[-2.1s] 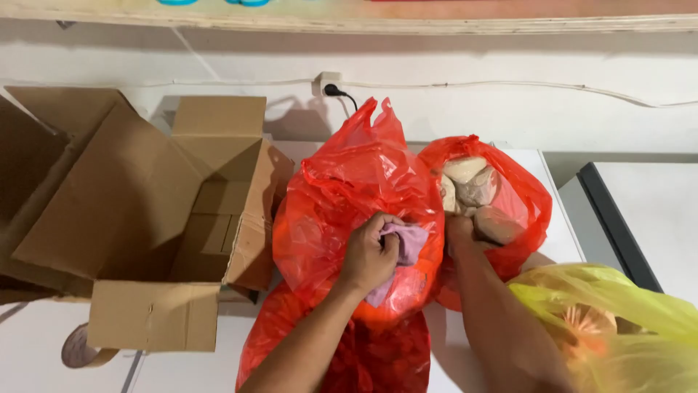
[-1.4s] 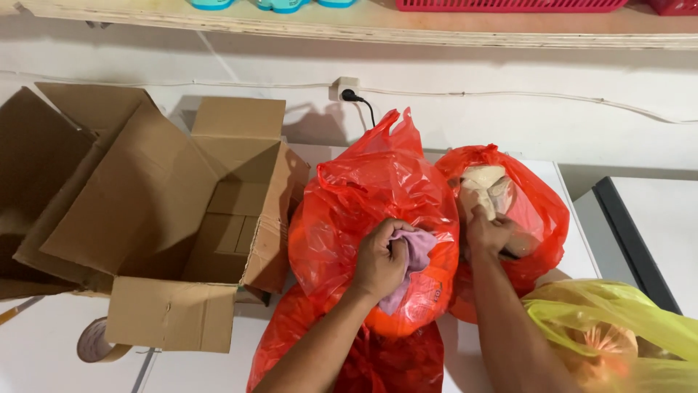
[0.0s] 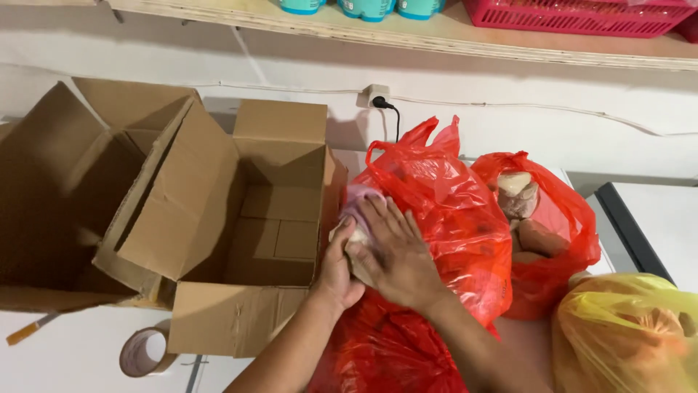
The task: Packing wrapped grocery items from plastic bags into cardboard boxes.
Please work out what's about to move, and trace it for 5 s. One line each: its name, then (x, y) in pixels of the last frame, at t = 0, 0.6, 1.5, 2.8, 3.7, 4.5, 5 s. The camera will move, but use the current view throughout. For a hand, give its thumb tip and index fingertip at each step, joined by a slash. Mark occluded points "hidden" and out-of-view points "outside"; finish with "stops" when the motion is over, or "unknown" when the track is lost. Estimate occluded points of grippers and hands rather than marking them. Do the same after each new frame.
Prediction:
purple cloth: (360, 205) (347, 207) hidden (288, 281) (290, 307) (415, 212) (513, 226)
knotted beige packet: (356, 247) (364, 230) (371, 236) (272, 206) (278, 196) stops
left hand: (344, 220)/(365, 210) (329, 191)/(345, 193) (328, 203)/(347, 207) (272, 191)/(283, 193) (280, 206)/(287, 185) (418, 223)/(421, 212) (509, 239)/(519, 224)
right hand: (381, 236)/(381, 199) (361, 229)/(361, 197) (412, 205)/(381, 197) (287, 277)/(285, 258) (293, 313)/(282, 275) (458, 186)/(445, 201) (488, 199)/(490, 197)

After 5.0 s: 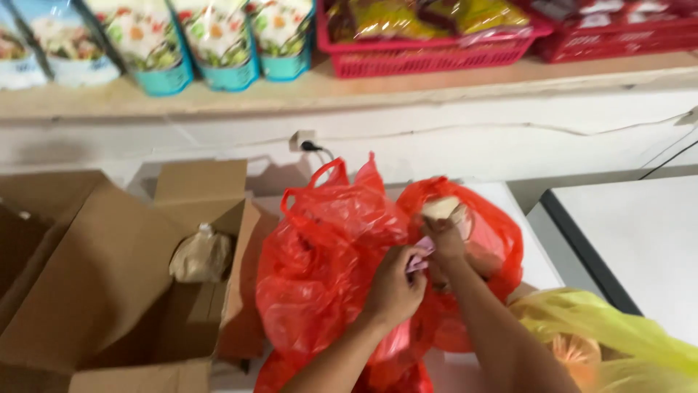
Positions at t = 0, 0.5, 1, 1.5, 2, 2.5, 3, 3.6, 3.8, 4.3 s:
purple cloth: (420, 255) (419, 250) (417, 250) (407, 244) (370, 244) (322, 244) hidden hidden hidden (321, 234)
round flat beige packet: (441, 207) (437, 205) (433, 211) (428, 210) (359, 230) (305, 243) (276, 239) (262, 230) (272, 245) (282, 251)
left hand: (419, 268)/(424, 253) (418, 263)/(422, 246) (415, 264)/(419, 248) (405, 254)/(410, 242) (343, 227)/(366, 213) (308, 246)/(333, 233) (267, 238)/(297, 240) (265, 220)/(307, 220) (257, 227)/(293, 210) (291, 247)/(312, 236)
right hand: (424, 221)/(429, 218) (420, 219)/(437, 189) (420, 223)/(432, 204) (423, 225)/(444, 205) (378, 255)/(412, 221) (337, 260)/(335, 243) (280, 277)/(269, 257) (288, 256)/(276, 241) (304, 256)/(319, 216) (338, 231)/(340, 218)

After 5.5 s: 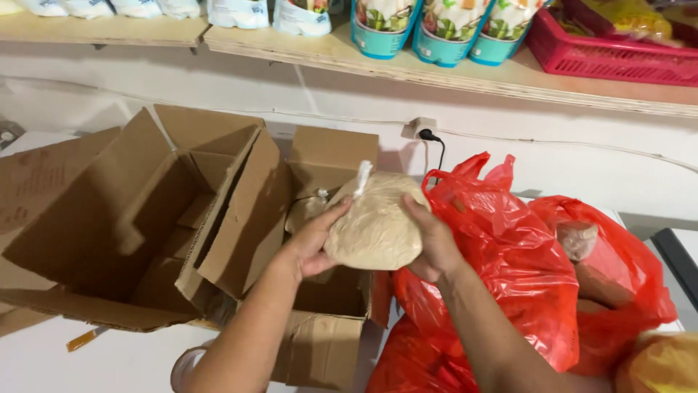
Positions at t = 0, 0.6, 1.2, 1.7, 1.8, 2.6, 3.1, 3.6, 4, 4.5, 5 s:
purple cloth: hidden hidden hidden hidden (434, 229) hidden hidden hidden (572, 259) (477, 248) (489, 211)
round flat beige packet: (376, 222) (312, 264) (303, 256) (303, 269) stops
small oval beige packet: (603, 288) (603, 288) (603, 288) (603, 288) (603, 288) (583, 277) (565, 275) (594, 271) (565, 221) (446, 215) (438, 221)
left hand: (346, 202)/(353, 202) (325, 260)/(318, 227) (329, 283)/(332, 262) (324, 266)/(325, 260) (359, 243)/(352, 244) (575, 283)/(575, 271) (575, 282)/(570, 279) (573, 275)/(569, 269) (501, 205)/(541, 215) (452, 212)/(438, 202) (415, 206)/(432, 203)
right hand: (406, 203)/(386, 195) (346, 248)/(345, 227) (345, 246)/(341, 230) (370, 240)/(362, 225) (422, 230)/(417, 216) (556, 274)/(568, 261) (565, 269)/(570, 266) (605, 257)/(610, 258) (570, 262)/(577, 241) (489, 226)/(476, 199) (470, 201)/(461, 212)

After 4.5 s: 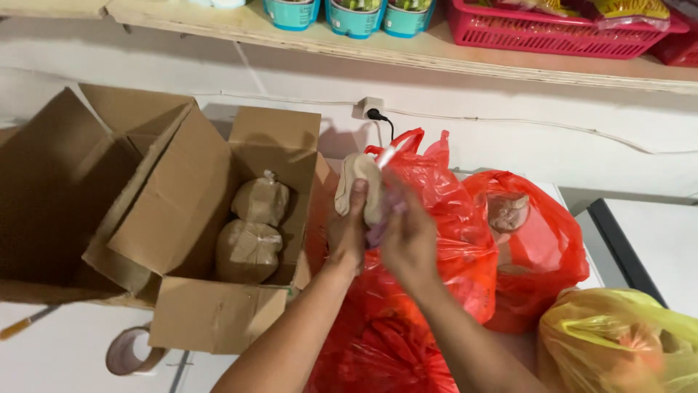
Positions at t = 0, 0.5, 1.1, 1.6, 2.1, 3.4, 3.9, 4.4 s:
purple cloth: (385, 218) (415, 188) (361, 219) (323, 241) (326, 236) hidden hidden hidden
small oval beige packet: (359, 188) (354, 194) (293, 152) (296, 201) (311, 193) stops
large flat beige packet: hidden hidden hidden hidden hidden (490, 245) (482, 246) (474, 250)
left hand: (367, 186)/(367, 179) (335, 181)/(363, 180) (311, 173)/(300, 157) (277, 215)/(297, 205) (327, 202)/(305, 173) (499, 267)/(496, 241) (496, 261)/(497, 243) (496, 261)/(498, 247)
right hand: (394, 196)/(385, 172) (396, 178)/(392, 190) (352, 179)/(349, 171) (315, 247)/(317, 240) (316, 242)/(316, 235) (498, 240)/(507, 236) (479, 242)/(490, 249) (474, 229)/(481, 231)

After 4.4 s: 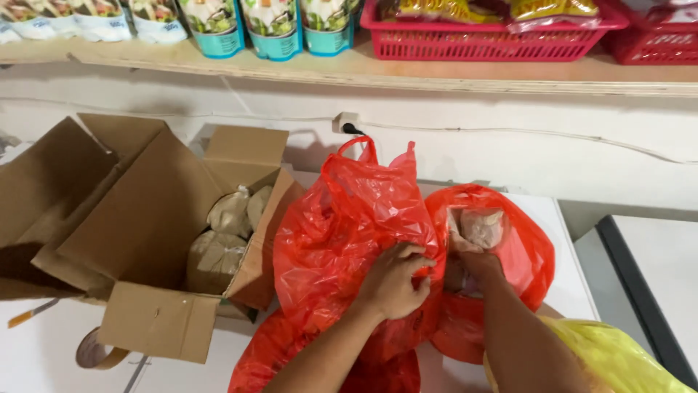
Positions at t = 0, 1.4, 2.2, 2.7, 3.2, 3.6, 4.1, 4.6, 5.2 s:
purple cloth: hidden (336, 255) (358, 206) hidden hidden hidden hidden hidden hidden
large flat beige packet: (461, 262) (256, 244) (276, 215) (284, 231) (259, 212) (246, 219) (240, 247) (254, 262) (218, 261)
left hand: (427, 277)/(431, 262) (262, 210)/(304, 194) (292, 196)/(317, 198) (309, 212)/(338, 209) (267, 200)/(311, 196) (264, 210)/(275, 194) (258, 236)/(246, 213) (265, 282)/(274, 233) (328, 233)/(330, 217)
right hand: (451, 240)/(465, 242) (317, 253)/(308, 221) (319, 201)/(340, 182) (304, 199)/(307, 181) (330, 227)/(325, 211) (328, 209)/(326, 210) (277, 232)/(285, 226) (264, 256)/(268, 241) (382, 198)/(386, 215)

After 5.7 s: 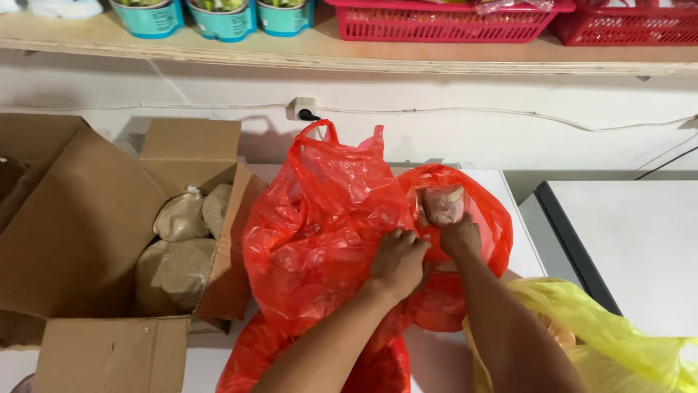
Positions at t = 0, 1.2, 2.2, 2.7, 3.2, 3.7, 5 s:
purple cloth: hidden hidden hidden hidden hidden (307, 221) (234, 206)
pale lumpy wrapped packet: (444, 205) (440, 214) (225, 234) (229, 249) (187, 246) (209, 247) (146, 234)
left hand: (427, 264)/(428, 252) (419, 250)/(415, 250) (247, 210)/(285, 201) (250, 225)/(276, 214) (250, 248)/(244, 166) (258, 262)/(246, 186) (192, 225)/(209, 205)
right hand: (440, 225)/(452, 223) (429, 228)/(453, 217) (263, 267)/(314, 217) (296, 203)/(300, 189) (291, 211)/(285, 209) (296, 198)/(278, 198) (232, 206)/(244, 203)

